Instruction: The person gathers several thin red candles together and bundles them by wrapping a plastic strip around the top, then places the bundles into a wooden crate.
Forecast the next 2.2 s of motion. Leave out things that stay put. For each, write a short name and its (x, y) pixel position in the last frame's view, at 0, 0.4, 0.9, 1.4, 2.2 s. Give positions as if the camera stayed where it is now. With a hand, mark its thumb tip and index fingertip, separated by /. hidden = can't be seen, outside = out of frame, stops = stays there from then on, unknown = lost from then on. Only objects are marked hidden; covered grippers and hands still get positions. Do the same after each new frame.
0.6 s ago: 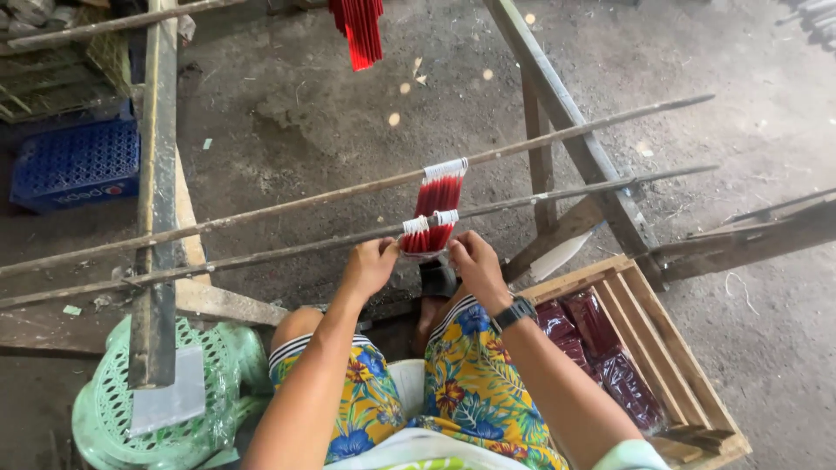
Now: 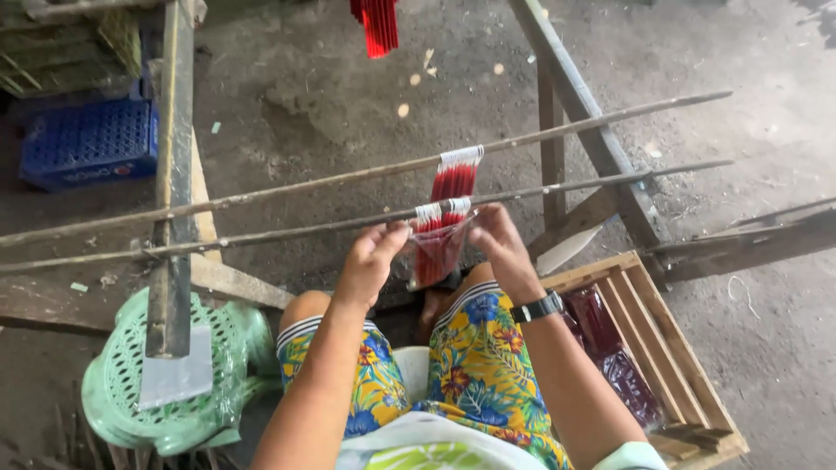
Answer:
clear plastic bag: (436, 252) (430, 262) (435, 263) (443, 252) (469, 243)
left hand: (410, 227)/(414, 226) (406, 245)/(411, 247) (410, 254)/(410, 257) (443, 186)/(431, 154) (497, 185)/(500, 164)
right hand: (465, 234)/(469, 214) (436, 245)/(443, 217) (463, 255)/(472, 227) (453, 260)/(449, 256) (488, 257)/(488, 252)

